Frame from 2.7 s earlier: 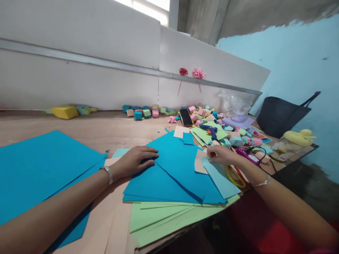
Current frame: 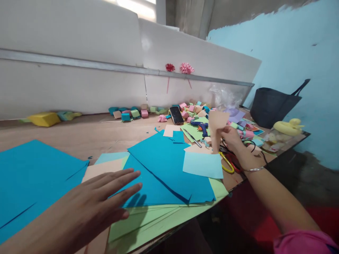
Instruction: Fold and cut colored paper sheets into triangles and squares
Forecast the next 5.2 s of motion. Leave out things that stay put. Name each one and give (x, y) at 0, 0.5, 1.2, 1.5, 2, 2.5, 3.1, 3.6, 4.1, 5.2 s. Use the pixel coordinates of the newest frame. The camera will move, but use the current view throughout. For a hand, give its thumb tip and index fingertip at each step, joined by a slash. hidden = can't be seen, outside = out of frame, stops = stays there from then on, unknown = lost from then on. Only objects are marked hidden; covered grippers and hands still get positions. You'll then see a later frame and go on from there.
peach paper strip: (216, 128) (200, 147) (177, 150) (167, 152) stops
blue paper sheet: (34, 173) (34, 173) (34, 173) (24, 185) (63, 170) (58, 157) (144, 175) (173, 194) (177, 173) (180, 178)
left hand: (128, 213)/(147, 191) (88, 193)/(105, 172) (42, 194)/(34, 181) (62, 199)/(44, 193) (95, 190)/(77, 186) (80, 162)/(75, 172) (149, 230)/(163, 210) (104, 197)/(139, 182) (144, 238)/(136, 214) (158, 233)/(161, 201)
right hand: (215, 128)/(217, 131) (200, 139)/(197, 136) unknown

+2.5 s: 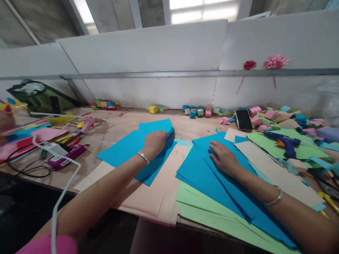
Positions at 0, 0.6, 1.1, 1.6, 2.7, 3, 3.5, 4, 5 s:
blue paper sheet: (156, 129) (201, 162) (225, 195) (234, 177) (236, 184) (235, 185) (236, 186) (237, 187) (237, 190)
left hand: (168, 135)/(165, 141) (209, 207)/(223, 200) (179, 163)/(201, 165) (199, 210)/(195, 188) (211, 216)/(217, 192) (212, 216)/(213, 194) (211, 215)/(211, 197) (214, 204)/(212, 189) (210, 194)/(211, 176)
right hand: (211, 153)/(207, 147) (235, 174)/(225, 176) (271, 199)/(260, 197) (266, 172)/(267, 177) (260, 177)/(264, 179) stops

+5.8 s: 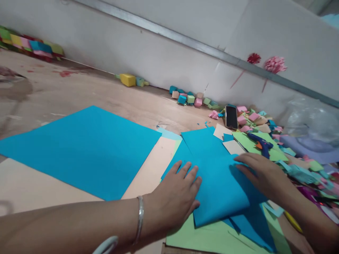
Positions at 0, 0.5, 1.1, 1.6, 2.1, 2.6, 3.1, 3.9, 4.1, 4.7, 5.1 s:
blue paper sheet: (222, 189) (225, 189) (224, 129) (196, 146) (197, 145) (196, 142) (198, 138) (198, 135) (198, 136) (200, 135) (203, 152)
left hand: (203, 204)/(202, 181) (202, 204)/(202, 180) (200, 179)/(205, 157) (188, 162)/(183, 154) (183, 155)/(187, 154) (183, 151)/(183, 152) (179, 143)/(179, 144) (177, 139)/(176, 139) (176, 138)/(175, 138) (177, 141)/(177, 143) (177, 161)/(180, 167)
right hand: (238, 165)/(233, 162) (222, 166)/(219, 160) (253, 128)/(253, 127) (215, 151)/(209, 156) (217, 154)/(212, 157) (216, 153)/(211, 153) (220, 150)/(213, 148) (222, 146)/(220, 146) (222, 146)/(222, 146) (231, 146)/(225, 148) (231, 169)/(232, 177)

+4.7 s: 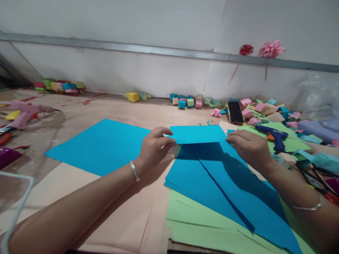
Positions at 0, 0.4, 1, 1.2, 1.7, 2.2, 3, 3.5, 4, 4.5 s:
blue paper sheet: (197, 134) (204, 150) (205, 154) (204, 154) (203, 155) (203, 155) (204, 153) (206, 148) (209, 156) (209, 155)
left hand: (175, 143)/(176, 145) (178, 161)/(182, 167) (181, 165)/(183, 172) (180, 166)/(184, 175) (180, 164)/(184, 173) (180, 166)/(185, 174) (208, 175)/(197, 172) (216, 173)/(220, 162) (215, 173)/(214, 148) (214, 173)/(208, 142)
right hand: (232, 141)/(227, 143) (237, 165)/(239, 173) (241, 169)/(245, 175) (240, 171)/(242, 178) (240, 172)/(241, 178) (238, 172)/(241, 179) (238, 173)/(243, 180) (236, 175)/(241, 180) (239, 173)/(242, 177) (234, 164)/(222, 164)

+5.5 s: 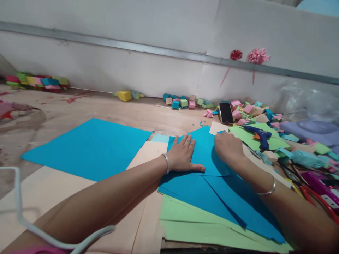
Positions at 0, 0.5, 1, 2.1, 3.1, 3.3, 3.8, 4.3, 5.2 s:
blue paper sheet: (202, 155) (194, 161) (189, 163) (195, 161) (202, 154) (202, 154) (203, 155) (197, 157) (192, 157)
left hand: (206, 170)/(195, 140) (204, 166)/(195, 140) (197, 156)/(179, 137) (197, 156)/(187, 138) (198, 158)/(186, 137) unknown
right hand: (211, 141)/(209, 138) (190, 151)/(191, 140) (192, 153)/(191, 143) (194, 154)/(199, 140) (222, 184)/(217, 156) (228, 210)/(211, 198) (237, 239)/(207, 218) (207, 161)/(201, 147) (202, 165)/(197, 148)

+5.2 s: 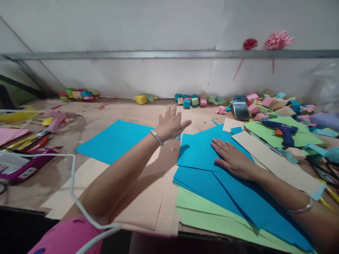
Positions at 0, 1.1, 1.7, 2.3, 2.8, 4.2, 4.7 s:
blue paper sheet: (204, 153) (207, 146) (229, 156) stops
peach paper sheet: (143, 189) (149, 186) (199, 149) (211, 135) (210, 159) (207, 137) (210, 125)
left hand: (189, 121)/(180, 114) (172, 139)/(168, 140) (177, 92)/(177, 93) (190, 130)/(186, 131) (186, 141)/(186, 139) (187, 130)/(184, 121) unknown
right hand: (214, 161)/(210, 144) (221, 151)/(216, 145) (262, 163)/(213, 142) (231, 143)/(228, 139) unknown

